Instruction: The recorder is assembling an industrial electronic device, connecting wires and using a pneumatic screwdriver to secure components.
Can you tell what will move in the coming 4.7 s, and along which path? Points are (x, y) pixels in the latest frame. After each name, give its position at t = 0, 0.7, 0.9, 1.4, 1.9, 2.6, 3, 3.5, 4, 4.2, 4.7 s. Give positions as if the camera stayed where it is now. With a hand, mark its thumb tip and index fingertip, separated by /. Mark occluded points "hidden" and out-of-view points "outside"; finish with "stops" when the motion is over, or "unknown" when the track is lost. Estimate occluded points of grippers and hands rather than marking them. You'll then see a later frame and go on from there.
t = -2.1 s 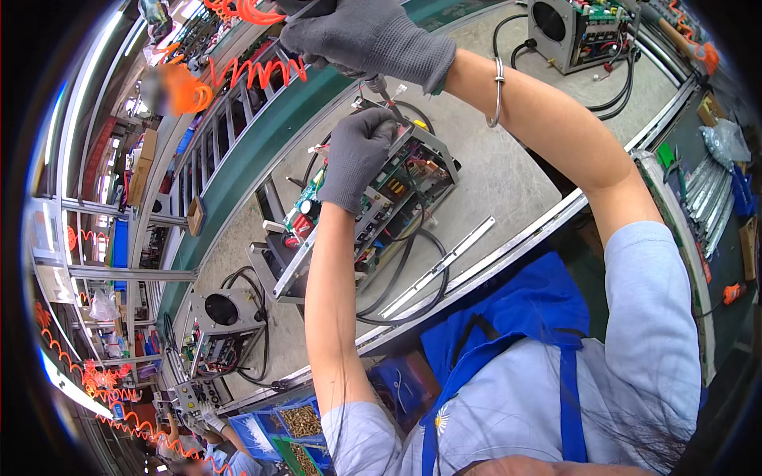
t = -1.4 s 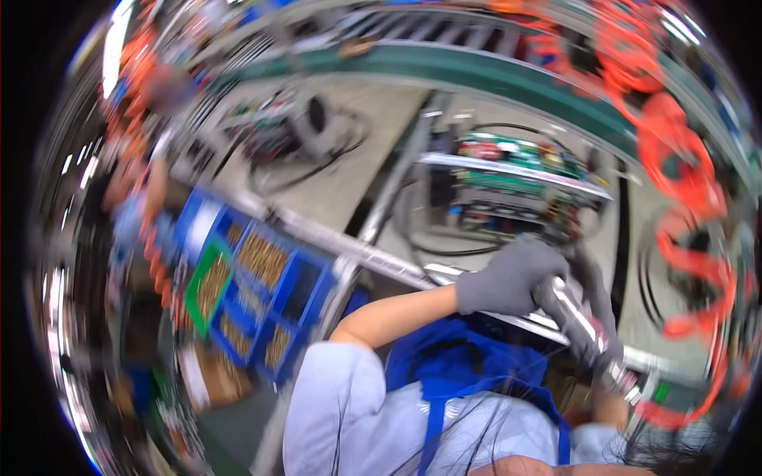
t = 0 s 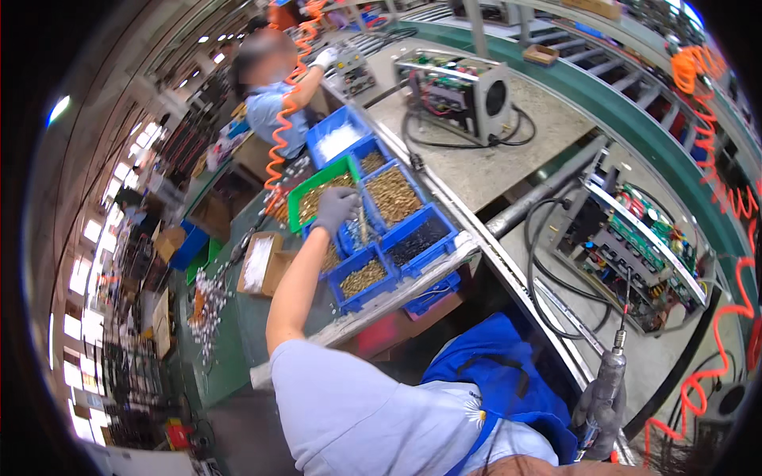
silver pneumatic screwdriver: (607, 383) (630, 386) (632, 376) (634, 371) (625, 367) (626, 367) (593, 348) (584, 322) (574, 318) (574, 324) (574, 326)
left hand: (355, 198)/(358, 198) (661, 241)/(665, 242) (670, 230)/(674, 234) (664, 244)/(667, 244) (663, 247)/(667, 247) (667, 243)/(673, 247) (658, 178)/(663, 183) (605, 192)/(616, 197) (618, 204)/(624, 205) (629, 214)/(637, 217) (627, 217)/(641, 223)
right hand: (604, 388)/(605, 359) (616, 392)/(626, 355) (618, 383)/(627, 347) (630, 382)/(623, 345) (631, 376)/(618, 350) (635, 367)/(615, 348) (585, 357)/(584, 323) (584, 331)/(574, 298) (566, 318)/(571, 299) (576, 322)/(567, 310) (589, 326)/(564, 315)

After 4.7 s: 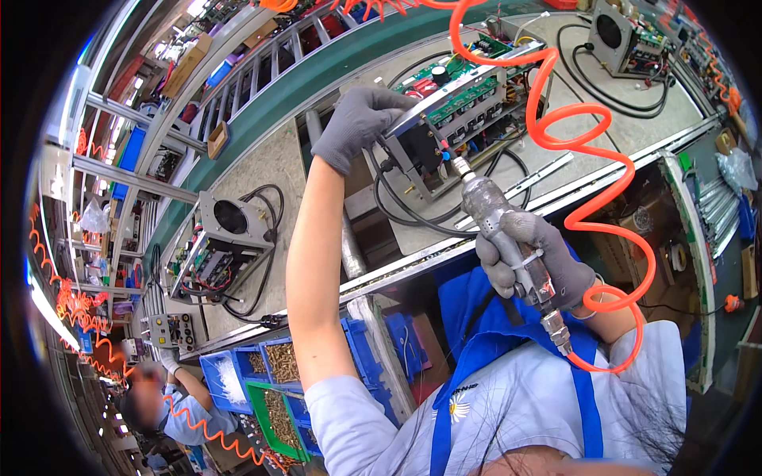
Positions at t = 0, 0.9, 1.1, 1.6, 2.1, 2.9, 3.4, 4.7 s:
silver pneumatic screwdriver: (502, 232) (565, 229) (634, 180) (658, 132) (652, 118) stops
open welder chassis with green circuit board: (458, 109) (458, 109) (458, 109) (458, 109) (458, 109) (453, 89) (482, 81) (441, 111)
long silver metal strip: (516, 189) (516, 189) (516, 189) (511, 190) (468, 104) (404, 23) (443, 24) (415, 214)
left hand: (400, 116)/(412, 101) (382, 123)/(394, 112) (378, 128)/(370, 106) (527, 196)/(514, 182) (475, 134)/(455, 138) (409, 33)/(392, 55) (472, 48)/(463, 30) (408, 220)/(394, 200)
right hand: (508, 211)/(484, 235) (573, 207)/(552, 238) (625, 140)/(619, 149) (650, 119)/(656, 129) (523, 12)/(507, 15) (496, 202)/(503, 145) (507, 210)/(500, 159) (516, 75)/(514, 78)

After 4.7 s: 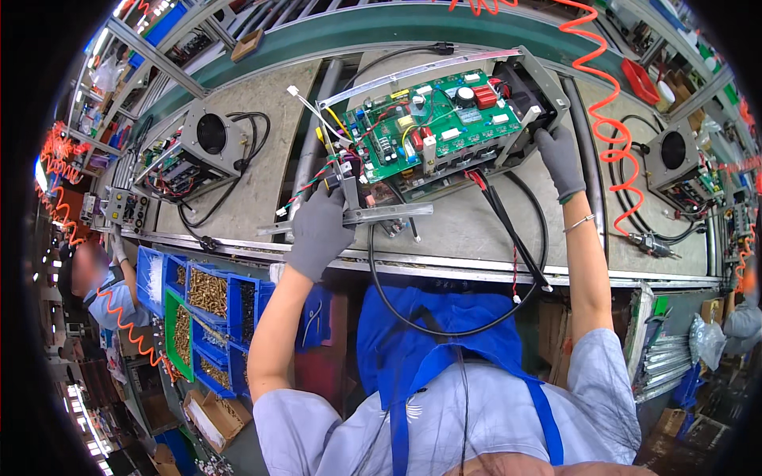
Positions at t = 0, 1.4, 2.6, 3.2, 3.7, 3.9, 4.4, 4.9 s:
long silver metal strip: (351, 218) (423, 229) stops
twisted red and black wire: (516, 262) (459, 211) (486, 174) (521, 143) (526, 147) (521, 145) (528, 141) (528, 141)
black sleeved cable with white connector: (512, 232) (512, 232) (512, 232) (512, 232) (512, 232) (512, 232) (465, 198) (413, 211)
left hand: (346, 218)/(343, 194) (469, 258)/(488, 233) (459, 158)/(453, 130) (383, 205)/(349, 194) (368, 177)/(333, 168) (456, 228)/(413, 201) (463, 287)/(461, 309) (429, 230)/(412, 257)
right hand: (537, 130)/(535, 131) (496, 303)/(490, 291) (490, 129)/(485, 131) (515, 92)/(522, 94) (505, 99)/(518, 99) (504, 94)/(509, 92) (434, 258)/(421, 244) (433, 224)/(419, 205)

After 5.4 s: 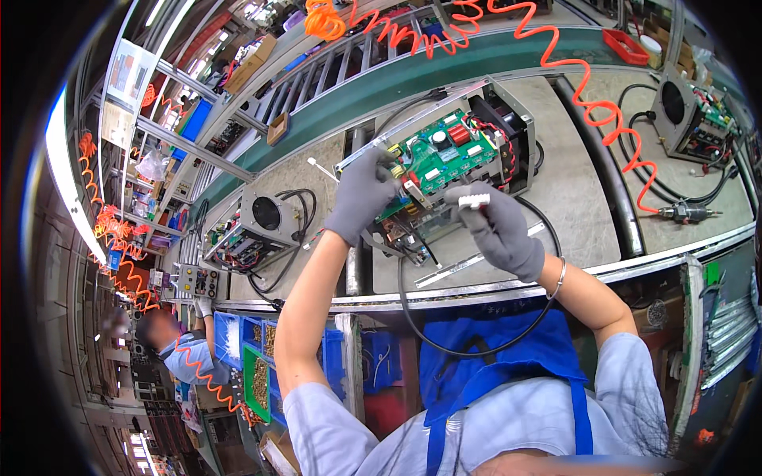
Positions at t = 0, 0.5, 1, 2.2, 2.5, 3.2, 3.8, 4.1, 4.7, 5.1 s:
open welder chassis with green circuit board: (441, 157) (443, 158) (444, 165) (446, 171) (445, 171) (437, 168) stops
black sleeved cable with white connector: (473, 208) (471, 175) (448, 191) (448, 198) (449, 193) (442, 196) (437, 206) (440, 207) (441, 208) (437, 202)
left hand: (396, 178)/(391, 162) (422, 168)/(407, 164) (399, 159)/(370, 130) (407, 155)/(384, 135) (405, 153)/(384, 134) (401, 222)/(406, 227) (423, 192)/(441, 205) (420, 185)/(424, 175) (432, 188)/(440, 186) (399, 270)/(389, 264)
right hand: (464, 214)/(448, 201) (465, 176)/(454, 176) (440, 185)/(431, 206) (412, 183)/(431, 167) (415, 183)/(434, 166) (412, 184)/(427, 179) (410, 185)/(437, 180) (411, 178)/(431, 183) (404, 186)/(424, 189) (411, 199)/(420, 192)

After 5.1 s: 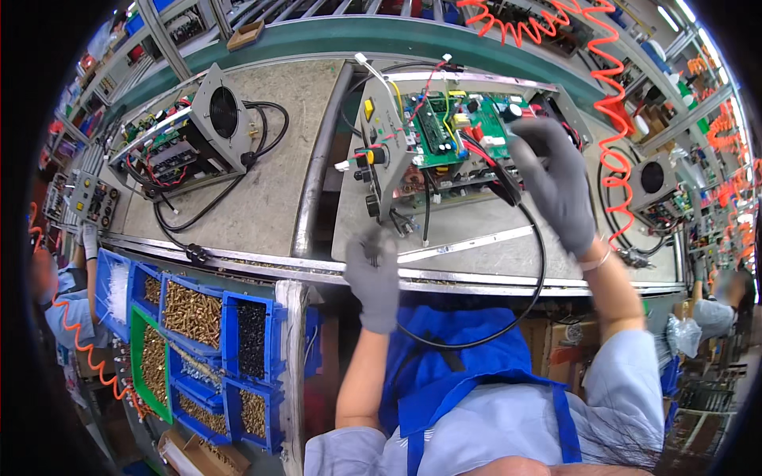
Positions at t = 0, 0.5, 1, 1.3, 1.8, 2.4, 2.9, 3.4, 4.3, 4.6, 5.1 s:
left hand: (396, 236)/(379, 225) (386, 204)/(374, 182) (417, 222)/(405, 215) (420, 212)/(421, 209) (426, 124)/(381, 65) (375, 92)/(348, 62) (355, 213)/(336, 197) (376, 238)/(361, 213) (248, 407)/(248, 409) (234, 414)/(237, 412) (373, 264)/(368, 254)
right hand: (496, 158)/(504, 156) (430, 198)/(426, 194) (423, 109)/(423, 107) (432, 84)/(430, 83) (443, 96)/(443, 86) (447, 238)/(444, 221) (407, 213)/(398, 208) (401, 197)/(397, 205) (409, 208)/(396, 210) (401, 216)/(393, 216) (393, 220)/(391, 224)

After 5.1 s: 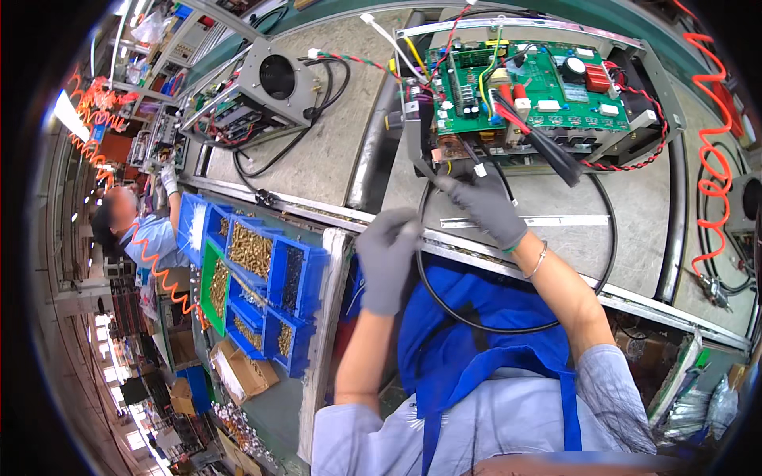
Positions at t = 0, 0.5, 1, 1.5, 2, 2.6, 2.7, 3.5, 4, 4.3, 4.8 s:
long silver metal strip: (526, 221) (526, 221) (526, 221) (526, 221) (526, 221) (526, 221) (526, 221) (526, 221) (526, 221) (526, 221) (554, 221)
small green circuit board with wires: hidden hidden hidden (461, 191) (473, 181) (464, 183) (460, 183) (457, 187) (459, 178) (459, 180) (466, 178)
left hand: (410, 224)/(410, 212) (443, 198)/(433, 176) (445, 189)/(442, 174) (447, 189)/(448, 181) (440, 188)/(446, 182) (435, 198)/(439, 189) (437, 197)/(441, 188) (450, 196)/(453, 191) (466, 192)/(455, 170) (469, 188)/(463, 164) (468, 186)/(465, 163)
right hand: (442, 181)/(445, 184) (445, 180)/(447, 176) (454, 180)/(456, 177) (465, 207)/(471, 177) (483, 166)/(476, 184) (470, 169)/(462, 175) (467, 167)/(462, 178) (458, 167)/(457, 184) (465, 166)/(468, 187) (463, 169)/(473, 185) (496, 222)/(495, 212)

